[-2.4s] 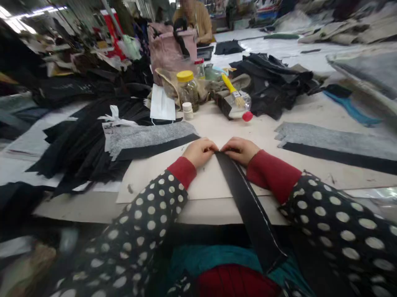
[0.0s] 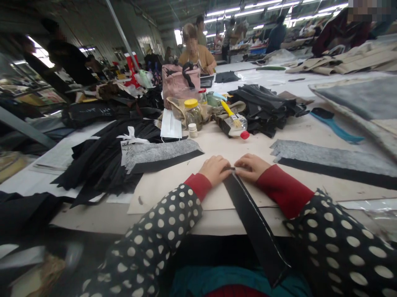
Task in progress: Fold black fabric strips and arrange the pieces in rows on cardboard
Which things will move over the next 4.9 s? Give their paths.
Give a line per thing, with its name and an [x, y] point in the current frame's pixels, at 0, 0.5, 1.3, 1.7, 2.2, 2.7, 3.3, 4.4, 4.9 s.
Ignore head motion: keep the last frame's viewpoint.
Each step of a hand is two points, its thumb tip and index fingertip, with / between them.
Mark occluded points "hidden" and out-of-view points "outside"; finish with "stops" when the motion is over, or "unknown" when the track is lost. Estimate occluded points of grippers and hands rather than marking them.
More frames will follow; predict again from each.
black fabric strip with folded edges: [255, 223] [256, 222] [259, 222] [258, 212] [239, 181] [264, 83] hidden hidden hidden
black strip with gray interfacing: [335, 163] [335, 163] [335, 163] [335, 163] [335, 163] [335, 163] [341, 161] [350, 163] [343, 161]
left hand: [232, 172]/[230, 169] [230, 168]/[232, 169] [231, 167]/[232, 172] [230, 165]/[230, 171] [205, 145]/[204, 150] [209, 151]/[211, 148] [215, 155]/[218, 155] [293, 166]/[290, 160] [292, 166]/[291, 160]
right hand: [237, 173]/[235, 167] [236, 171]/[235, 171] [234, 171]/[235, 173] [232, 169]/[235, 173] [247, 186]/[242, 184] [294, 89]/[289, 85] [297, 168]/[297, 169] [309, 158]/[307, 164] unknown

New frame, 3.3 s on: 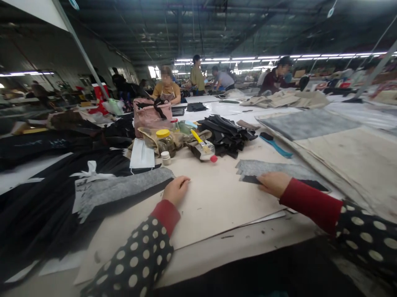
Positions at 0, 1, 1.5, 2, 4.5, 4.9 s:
black strip with gray interfacing: [282, 173] [289, 174] [283, 175] [274, 176] [229, 215] [229, 215]
left hand: [188, 182]/[191, 181] [253, 182]/[251, 177] [252, 182]/[251, 176] [220, 197]/[224, 195] unknown
right hand: [256, 183]/[257, 184] [262, 174]/[263, 178] unknown

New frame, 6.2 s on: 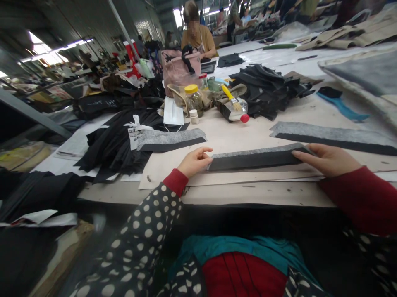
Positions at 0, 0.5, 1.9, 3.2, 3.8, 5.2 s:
black strip with gray interfacing: [254, 153] [254, 153] [264, 149] [245, 155] [253, 150] [250, 147]
long black fabric strip: [256, 160] [255, 161] [248, 161] [230, 162] [236, 161] [230, 159]
left hand: [213, 160]/[213, 151] [212, 162]/[214, 154] [214, 163]/[216, 161] [271, 163]/[273, 167] [277, 166]/[286, 165] [268, 164]/[276, 166]
right hand: [294, 154]/[295, 156] [289, 157]/[296, 161] [287, 155]/[295, 160] [286, 156]/[293, 161] [292, 153]/[297, 158] [312, 160]/[302, 154]

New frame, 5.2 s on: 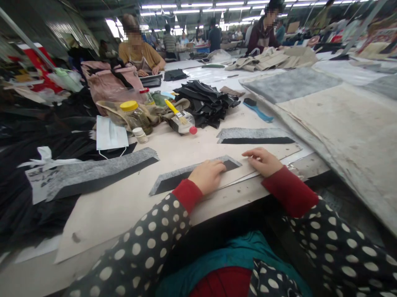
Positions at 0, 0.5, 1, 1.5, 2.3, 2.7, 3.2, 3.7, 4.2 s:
left hand: [219, 173]/[227, 172] [228, 167]/[228, 165] [229, 167]/[231, 164] [228, 167]/[230, 164] [227, 167]/[231, 164] [227, 167]/[230, 164] [228, 168]/[233, 162] [225, 169]/[233, 163] [226, 170]/[231, 166]
right hand: [250, 159]/[243, 156] [245, 169]/[238, 169] [236, 165]/[236, 163] [236, 166]/[235, 166] [239, 166]/[232, 165] [239, 169]/[235, 169] [239, 170]/[233, 166] [236, 160]/[231, 160] [235, 164]/[226, 164]

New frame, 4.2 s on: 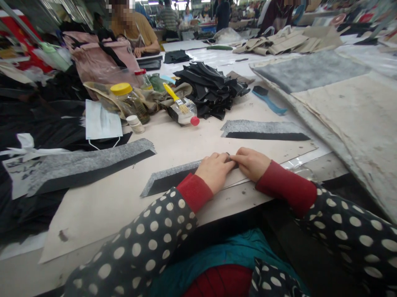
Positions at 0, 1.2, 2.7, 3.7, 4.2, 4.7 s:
black strip with gray interfacing: [184, 167] [183, 166] [183, 165] [182, 164] [211, 161] [206, 163]
long black fabric strip: [182, 174] [182, 172] [180, 173] [220, 167] [210, 170] [204, 172]
left hand: [230, 169]/[235, 164] [222, 161]/[222, 156] [224, 161]/[221, 163] [216, 158]/[219, 161] [202, 161]/[209, 160] [199, 164]/[205, 160]
right hand: [239, 162]/[229, 162] [249, 148]/[241, 141] [231, 160]/[229, 162] [229, 162]/[226, 163] [223, 162]/[217, 157] [212, 165]/[215, 164]

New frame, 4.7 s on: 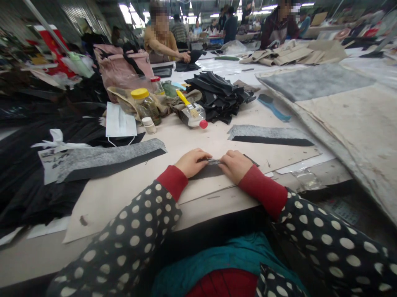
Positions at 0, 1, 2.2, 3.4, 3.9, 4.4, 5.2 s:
black strip with gray interfacing: [213, 162] [201, 163] [226, 162] [223, 199] [226, 196] [227, 200] [227, 202]
long black fabric strip: [211, 171] [200, 171] [192, 173] [218, 204] [223, 200] [222, 204] [222, 206]
left hand: [207, 162]/[213, 159] [189, 164]/[196, 160] [176, 167]/[186, 167] [191, 168]/[194, 148] [186, 165]/[188, 145] [183, 161]/[187, 159] [181, 164]/[186, 166]
right hand: [220, 164]/[222, 164] [209, 166]/[211, 164] [196, 169]/[190, 167] [205, 169]/[203, 161] [198, 164]/[190, 157] [196, 162]/[191, 160] [195, 162]/[191, 164]

